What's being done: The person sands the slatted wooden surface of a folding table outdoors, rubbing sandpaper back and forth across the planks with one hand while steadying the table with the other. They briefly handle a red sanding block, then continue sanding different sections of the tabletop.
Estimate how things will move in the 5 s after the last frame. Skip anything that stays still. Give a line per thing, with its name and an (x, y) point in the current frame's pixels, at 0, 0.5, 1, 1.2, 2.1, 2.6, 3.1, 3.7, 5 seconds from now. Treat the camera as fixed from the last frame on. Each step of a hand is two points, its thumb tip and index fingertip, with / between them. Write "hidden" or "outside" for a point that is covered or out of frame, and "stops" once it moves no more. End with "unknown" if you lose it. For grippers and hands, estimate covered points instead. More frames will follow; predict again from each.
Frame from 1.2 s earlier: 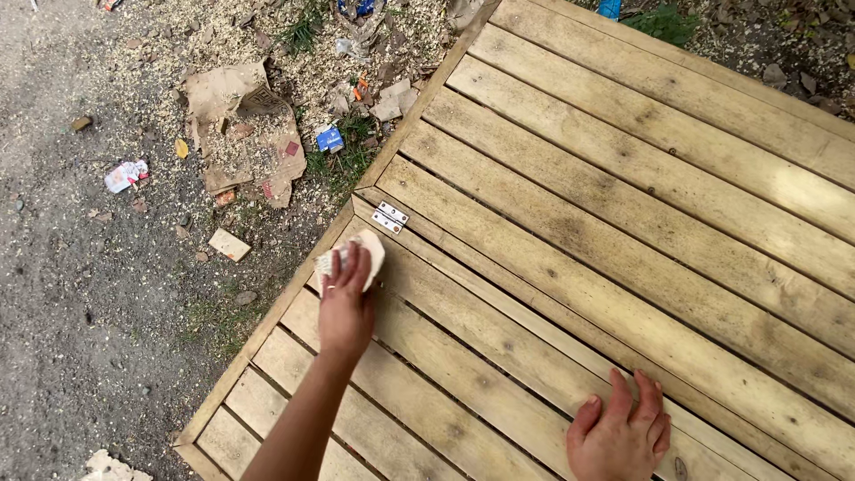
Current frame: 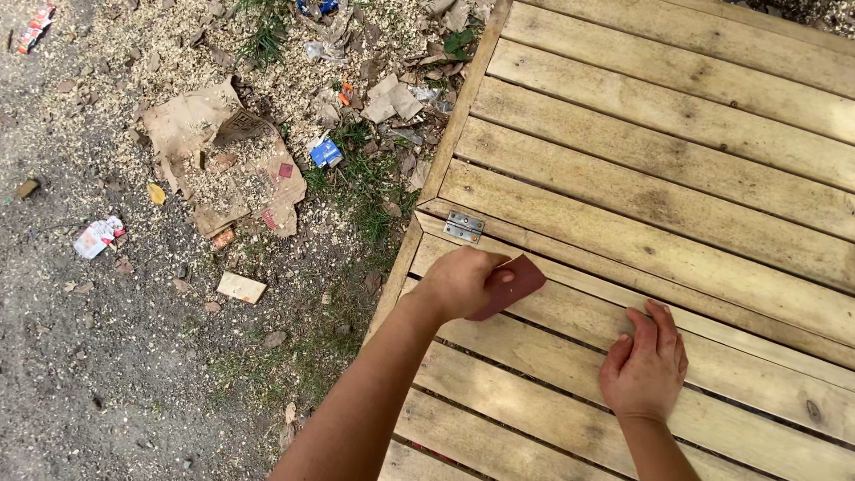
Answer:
red sandpaper with printed beige backing: (508, 286) (517, 324) (477, 339) (492, 319) (258, 316) (272, 306) (582, 320) (488, 268) (576, 271)
left hand: (504, 280)/(499, 282) (499, 307)/(529, 310) (472, 339)/(510, 318) (477, 339)/(506, 317) (295, 323)/(284, 293) (287, 318)/(288, 312) (471, 310)/(441, 282) (399, 293)/(377, 274) (450, 301)/(404, 281)
right hand: (622, 339)/(630, 313) (618, 344)/(625, 319) (612, 350)/(621, 323) (612, 351)/(620, 323) (606, 344)/(615, 316) (610, 322)/(620, 299) (572, 337)/(563, 323) (449, 296)/(448, 262) (566, 314)/(538, 268)

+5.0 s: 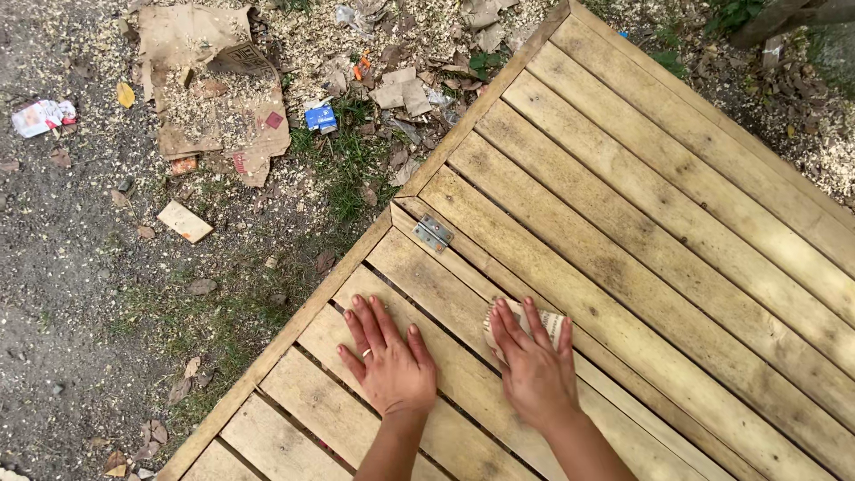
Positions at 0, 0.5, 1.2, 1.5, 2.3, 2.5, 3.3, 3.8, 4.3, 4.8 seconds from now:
red sandpaper with printed beige backing: (526, 327) (580, 355) (509, 281) (591, 357) (471, 276) (477, 288) (482, 305) (517, 333) (552, 354) (552, 355)
left hand: (401, 319)/(363, 285) (406, 317)/(366, 284) (404, 311)/(365, 280) (404, 307)/(365, 275) (404, 304)/(367, 271) (400, 307)/(369, 272) (399, 315)/(372, 269) (399, 316)/(368, 270) stops
right hand: (505, 364)/(493, 313) (563, 390)/(531, 334) (500, 324)/(476, 279) (568, 383)/(536, 331) (460, 318)/(437, 275) (470, 333)/(444, 287) (476, 342)/(444, 304) (509, 366)/(478, 325) (530, 374)/(509, 334) (535, 379)/(503, 334)

